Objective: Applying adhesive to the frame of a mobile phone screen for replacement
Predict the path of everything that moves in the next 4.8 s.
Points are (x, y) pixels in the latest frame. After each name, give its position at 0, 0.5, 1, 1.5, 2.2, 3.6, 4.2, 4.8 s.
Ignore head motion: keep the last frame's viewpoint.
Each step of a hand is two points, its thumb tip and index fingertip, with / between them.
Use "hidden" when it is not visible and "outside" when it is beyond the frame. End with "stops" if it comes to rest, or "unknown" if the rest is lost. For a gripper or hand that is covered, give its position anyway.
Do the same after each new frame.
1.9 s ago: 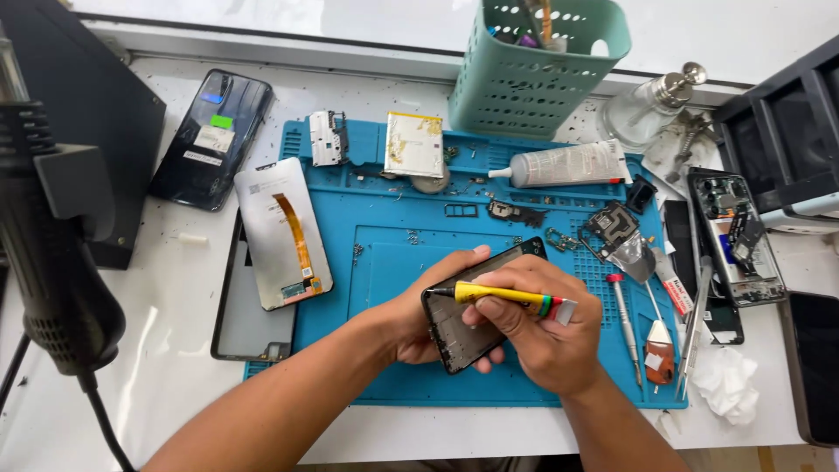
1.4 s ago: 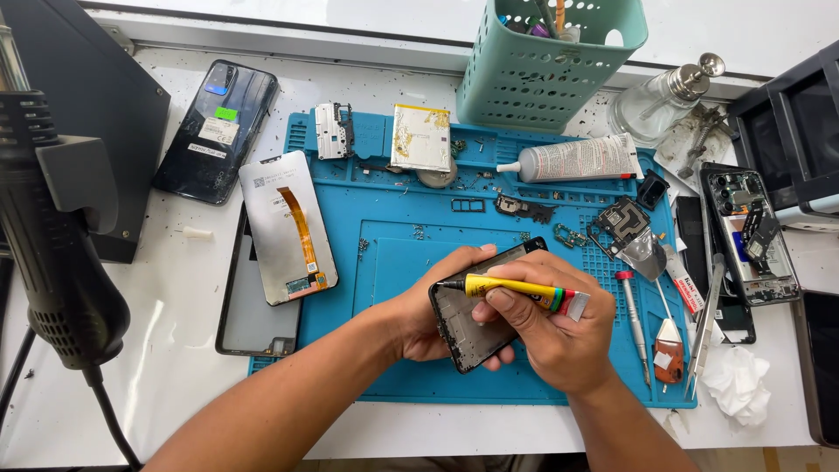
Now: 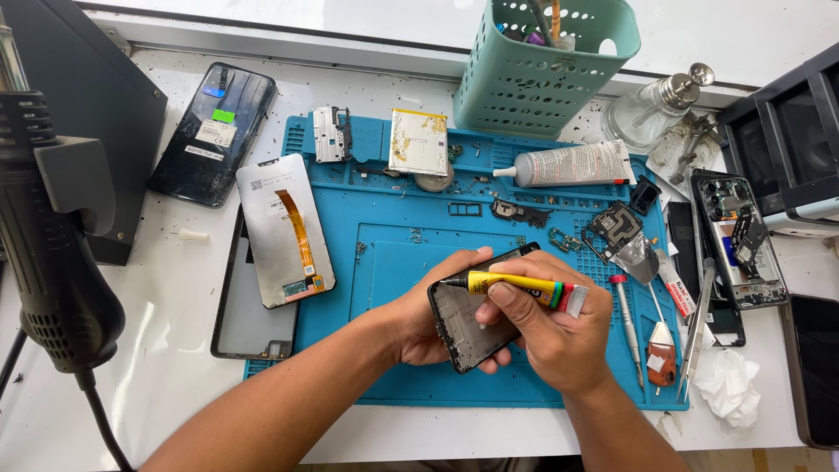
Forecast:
yellow glue tube: (516, 287) (519, 283) (520, 281) (522, 280) (535, 273) stops
left hand: (489, 247)/(494, 325) (489, 244)/(493, 321) (489, 244)/(499, 320) (488, 245)/(522, 314) (495, 247)/(515, 306) stops
right hand: (499, 286)/(493, 269) (502, 280)/(494, 266) (501, 278)/(496, 263) (504, 277)/(496, 263) (514, 267)/(512, 258) (510, 271)/(509, 262) stops

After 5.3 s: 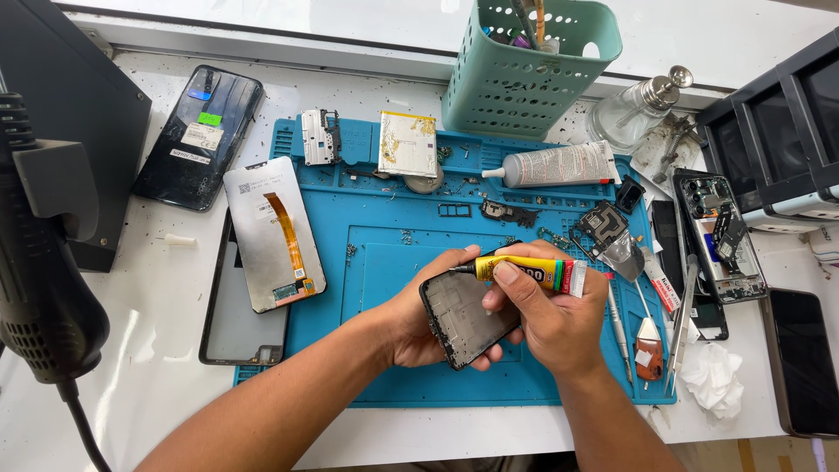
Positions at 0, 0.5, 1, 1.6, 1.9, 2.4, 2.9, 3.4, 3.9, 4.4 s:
yellow glue tube: (520, 270) (521, 270) (522, 270) (527, 271) (529, 268) (535, 264) (531, 265) (533, 263) (534, 260) (537, 256)
left hand: (483, 246)/(500, 305) (481, 245)/(504, 305) (483, 245)/(508, 306) (481, 243)/(510, 306) (480, 242)/(513, 307) (479, 240)/(518, 308) (479, 240)/(516, 306) (478, 240)/(520, 305) (475, 238)/(522, 300) (474, 236)/(523, 298)
right hand: (500, 267)/(498, 259) (501, 268)/(500, 260) (502, 268)/(500, 259) (510, 263)/(504, 253) (512, 261)/(507, 252) (519, 258)/(514, 249) (515, 260)/(510, 251) (516, 256)/(512, 248) (516, 253)/(513, 243) (521, 249)/(520, 240)

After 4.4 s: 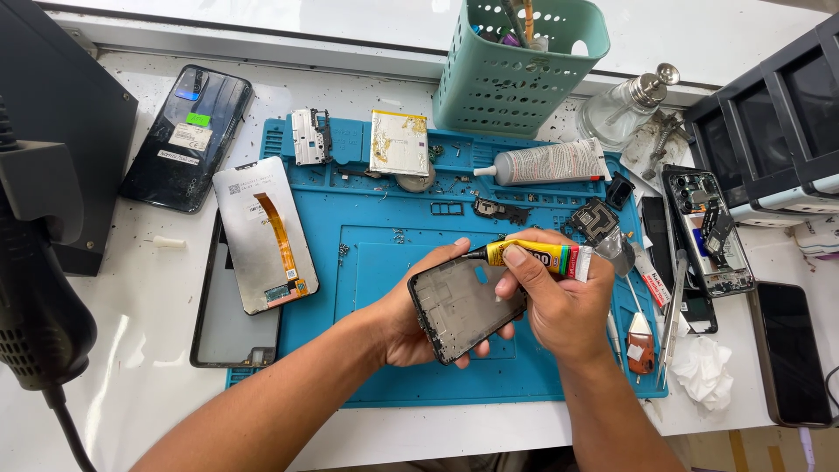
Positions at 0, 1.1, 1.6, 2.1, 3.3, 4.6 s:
yellow glue tube: (530, 256) (535, 248) (537, 245) (541, 241) (548, 236) (580, 251)
right hand: (513, 249)/(512, 240) (513, 241)/(515, 230) (516, 238)/(518, 225) (520, 233)/(521, 220) (529, 227)/(530, 216) (558, 243)/(560, 233)

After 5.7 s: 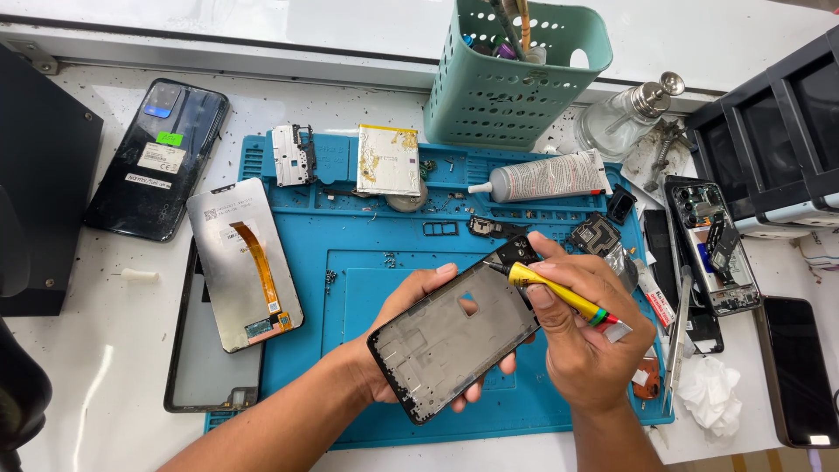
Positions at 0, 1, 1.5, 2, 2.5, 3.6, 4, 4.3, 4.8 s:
yellow glue tube: (560, 291) (558, 283) (562, 280) (563, 279) (568, 277) (582, 273) stops
right hand: (535, 288)/(537, 269) (533, 278)/(537, 258) (539, 274)/(537, 258) (538, 274)/(536, 258) (540, 270)/(542, 253) (559, 263)/(561, 253) (563, 263)/(565, 253) (569, 261)/(575, 248) (564, 264)/(569, 253)

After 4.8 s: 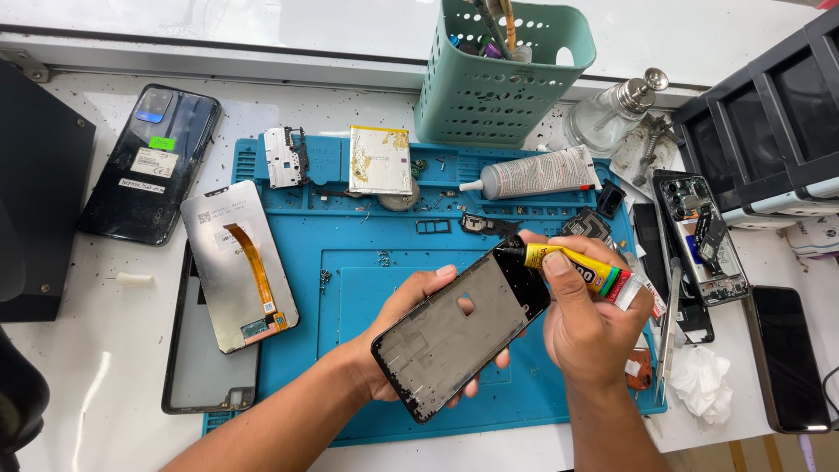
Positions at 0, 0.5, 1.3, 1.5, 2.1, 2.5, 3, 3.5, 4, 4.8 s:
yellow glue tube: (575, 265) (576, 264) (589, 263) stops
left hand: (451, 266)/(518, 321) (453, 269)/(517, 320) (459, 274)/(518, 318) (458, 273)/(520, 316) (459, 275)/(520, 318) (458, 273)/(518, 314) (459, 274)/(520, 317) (459, 275)/(518, 314) (460, 276)/(517, 317) (452, 270)/(511, 303)
right hand: (554, 258)/(558, 247) (554, 257)/(558, 246) (567, 253)/(567, 244) (570, 252)/(566, 244) (571, 251)/(571, 242) stops

